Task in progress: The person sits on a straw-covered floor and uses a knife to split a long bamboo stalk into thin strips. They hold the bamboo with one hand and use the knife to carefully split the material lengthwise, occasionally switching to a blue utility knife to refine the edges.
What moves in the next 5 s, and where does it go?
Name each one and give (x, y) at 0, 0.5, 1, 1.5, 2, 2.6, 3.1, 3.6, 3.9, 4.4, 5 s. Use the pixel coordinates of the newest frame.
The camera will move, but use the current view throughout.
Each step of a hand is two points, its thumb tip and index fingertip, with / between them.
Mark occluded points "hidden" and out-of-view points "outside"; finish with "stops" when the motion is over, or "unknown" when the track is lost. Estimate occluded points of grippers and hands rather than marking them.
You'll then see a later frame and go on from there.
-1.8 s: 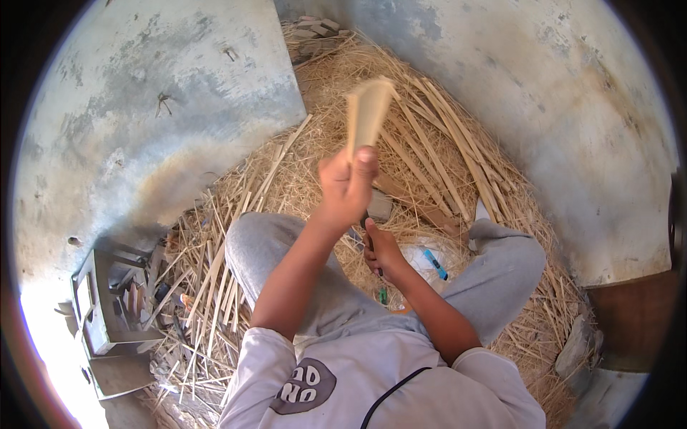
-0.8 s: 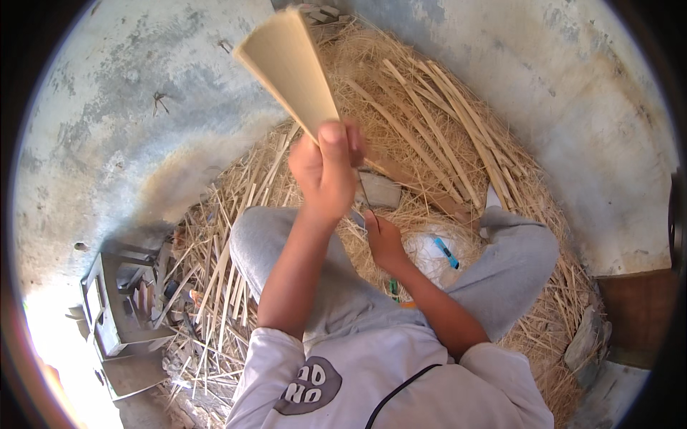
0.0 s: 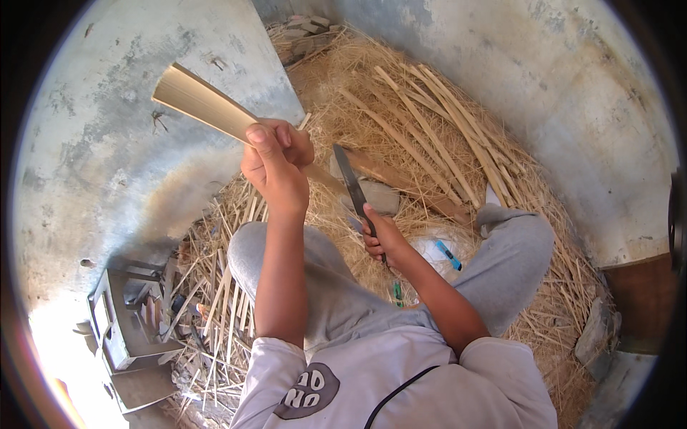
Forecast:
long flat bamboo strip: (245, 127) (245, 131) (236, 131) (235, 133) (237, 131) (234, 131) (288, 136) (258, 127) (267, 143) (262, 148) (280, 166)
large black knife: (355, 193) (356, 209) (360, 221) (371, 214) (375, 218) (368, 231) (368, 209) (362, 221) (373, 214) (362, 219) (369, 236)
left hand: (251, 131)/(285, 140) (245, 135)/(282, 143) (235, 137)/(273, 143) (237, 141)/(277, 144) (233, 137)/(273, 140) (234, 137)/(271, 141) (261, 118)/(267, 115) (265, 127)/(266, 134) (239, 129)/(259, 139) (218, 139)/(252, 137) (191, 149)/(233, 141)
right hand: (368, 207)/(369, 233) (362, 216)/(365, 236) (370, 226)/(372, 246) (379, 226)/(373, 247) (384, 236)/(385, 249) (379, 237)/(384, 253) (372, 227)/(376, 248) (370, 231)/(374, 252) (377, 230)/(381, 251) (366, 229)/(370, 249) (376, 238)/(378, 254)

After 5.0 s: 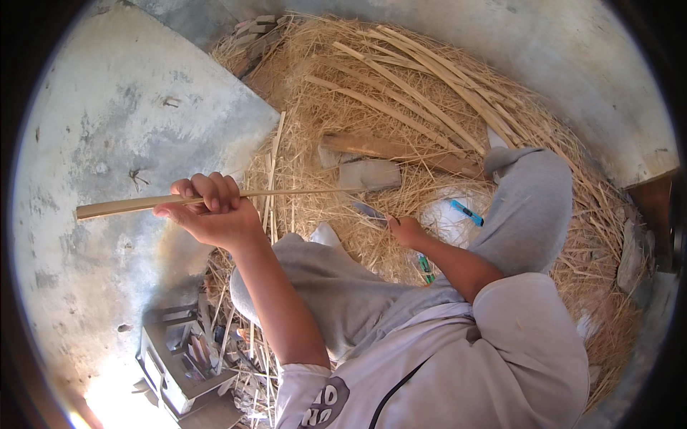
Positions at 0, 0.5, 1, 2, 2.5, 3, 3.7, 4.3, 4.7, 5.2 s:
long flat bamboo strip: (243, 194) (247, 201) (245, 197) (383, 128) (509, 101) (475, 68) (428, 94) (411, 104) (475, 121) (523, 127)
large black knife: (376, 218) (386, 201) (417, 226) stops
blue utility knife: (465, 211) (465, 211) (461, 211) (495, 115) (559, 121) (554, 102) (472, 117) outside hidden hidden
left hand: (150, 216)/(188, 189) (151, 223)/(189, 204) (145, 234)/(168, 238) (222, 187)/(257, 146) (499, 258)/(484, 214) (439, 144)/(439, 173) (422, 181)/(431, 204) (405, 194)/(416, 220) (436, 233)/(439, 256) (447, 248)/(443, 262)
right hand: (385, 217)/(393, 232) (396, 219)/(407, 224) (458, 212)/(460, 209) (461, 77)/(454, 90) (517, 60)/(515, 82) (506, 62)/(509, 89) (453, 87)/(456, 97) outside/(448, 7) unknown

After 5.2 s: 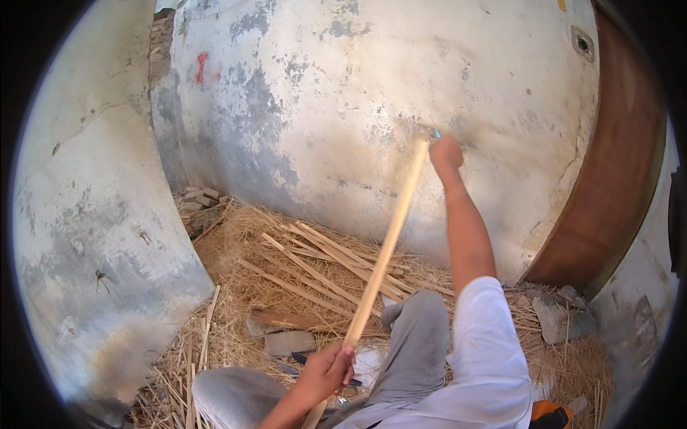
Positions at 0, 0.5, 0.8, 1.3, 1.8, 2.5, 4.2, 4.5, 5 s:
long flat bamboo strip: (376, 279) (337, 297) (336, 304) (346, 307) (382, 308) (362, 293) (389, 296) (400, 305) (403, 295)
blue utility knife: (438, 135) (356, 301) (355, 288) (371, 230) (457, 184) (388, 284) (418, 265) (451, 211) (474, 190)
left hand: (348, 347)/(350, 360) (335, 332)/(332, 337) (337, 333)/(333, 337) (345, 338)/(340, 339) (353, 367)/(352, 371) (351, 343)/(357, 355) (367, 365)/(368, 376) (374, 369)/(374, 380) (367, 371)/(369, 382)
right hand: (435, 143)/(440, 145) (356, 297)/(359, 297) (358, 277)/(358, 269) (373, 229)/(374, 230) (459, 191)/(459, 192) (393, 275)/(393, 270) (433, 254)/(433, 252) (459, 211)/(459, 213) (472, 198)/(472, 201)

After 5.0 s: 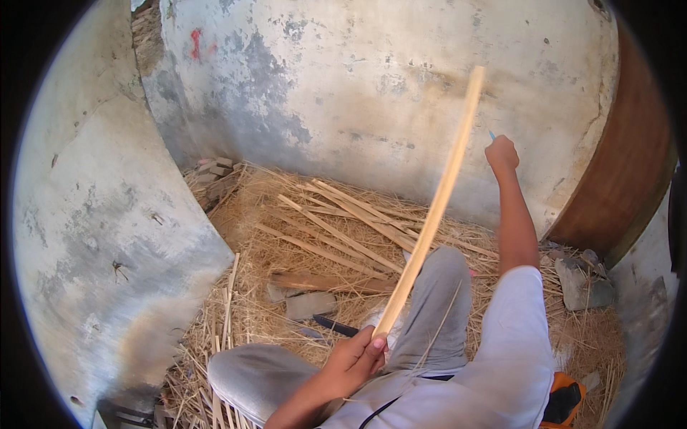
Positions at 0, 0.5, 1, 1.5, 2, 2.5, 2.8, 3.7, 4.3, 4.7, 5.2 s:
long flat bamboo strip: (421, 253) (329, 235) (334, 238) (359, 246) (370, 276) (354, 272) (376, 267) (345, 256) (331, 243) (359, 254) (339, 261)
blue utility knife: (494, 137) (384, 235) (360, 240) (391, 196) (403, 206) (378, 260) (410, 175) (382, 209) (352, 245) (395, 133) (385, 193)
left hand: (382, 340)/(384, 350) (331, 288)/(342, 297) (342, 301)/(338, 305) (358, 308)/(355, 304) (368, 322)/(362, 302) (352, 318)/(344, 297) (362, 331)/(356, 309) (343, 308)/(352, 303) (332, 297)/(339, 313) (353, 313)/(360, 328) (340, 308)/(348, 321)
right hand: (493, 145)/(492, 149) (371, 224)/(383, 231) (362, 223)/(367, 227) (386, 198)/(390, 196) (401, 204)/(403, 203) (379, 256)/(385, 254) (406, 189)/(410, 192) (382, 212)/(384, 210) (351, 228)/(357, 231) (402, 134)/(402, 136) (393, 193)/(394, 189)

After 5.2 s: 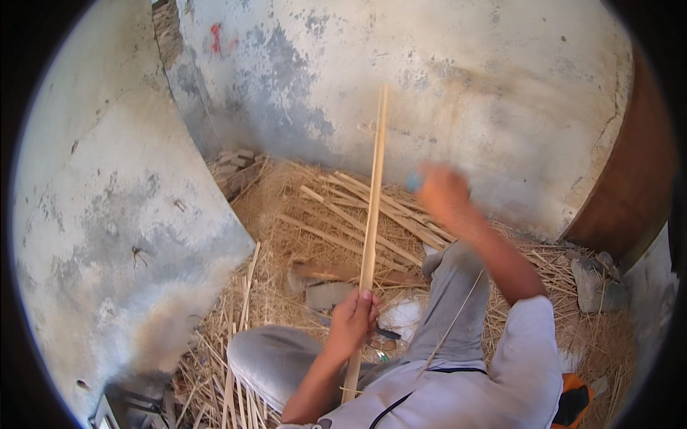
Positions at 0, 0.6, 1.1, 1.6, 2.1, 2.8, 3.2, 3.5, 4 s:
long flat bamboo strip: (369, 247) (374, 262) (414, 243) (353, 225) (251, 237) (339, 263) (372, 263) (373, 237) (352, 235)
blue utility knife: (415, 182) (394, 199) (447, 113) (406, 234) (391, 233) (419, 212) (426, 195) (385, 247) (369, 247)
left hand: (368, 293)/(375, 306) (378, 295)/(376, 302) (393, 317)/(390, 323) (353, 265)/(364, 276) (322, 223)/(323, 216) (365, 276)/(351, 258) (367, 283)/(369, 300) (372, 261)/(381, 274) (355, 262)/(363, 278)
right hand: (423, 182)/(424, 178) (398, 194)/(401, 197) (448, 120)/(450, 123) (391, 220)/(395, 235) (370, 226)/(368, 217) (405, 198)/(407, 192) (416, 185)/(411, 179) (372, 249)/(376, 245) (363, 234)/(368, 240)

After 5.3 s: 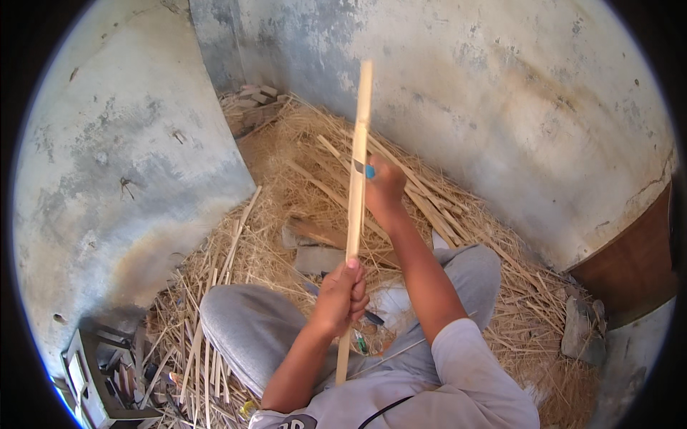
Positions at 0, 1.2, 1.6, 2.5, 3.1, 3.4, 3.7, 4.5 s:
long flat bamboo strip: (355, 220) (304, 238) (292, 262) (311, 259) (317, 263) (316, 259) stops
large black knife: (369, 315) (369, 315) (369, 315) (352, 263) (326, 239) (327, 192) (327, 234) (330, 220)
blue utility knife: (369, 172) (367, 252) (389, 296) (350, 278) stops
left hand: (353, 257)/(355, 281) (316, 211)/(318, 228) (306, 245)/(303, 243) (311, 277)/(307, 277) (317, 287)/(314, 285) stops
right hand: (366, 167)/(370, 171) (381, 266)/(387, 262) (413, 305)/(411, 295) (389, 272)/(395, 274) (345, 253)/(353, 261) (352, 220)/(355, 231) (345, 249)/(357, 255) (348, 231)/(355, 238)

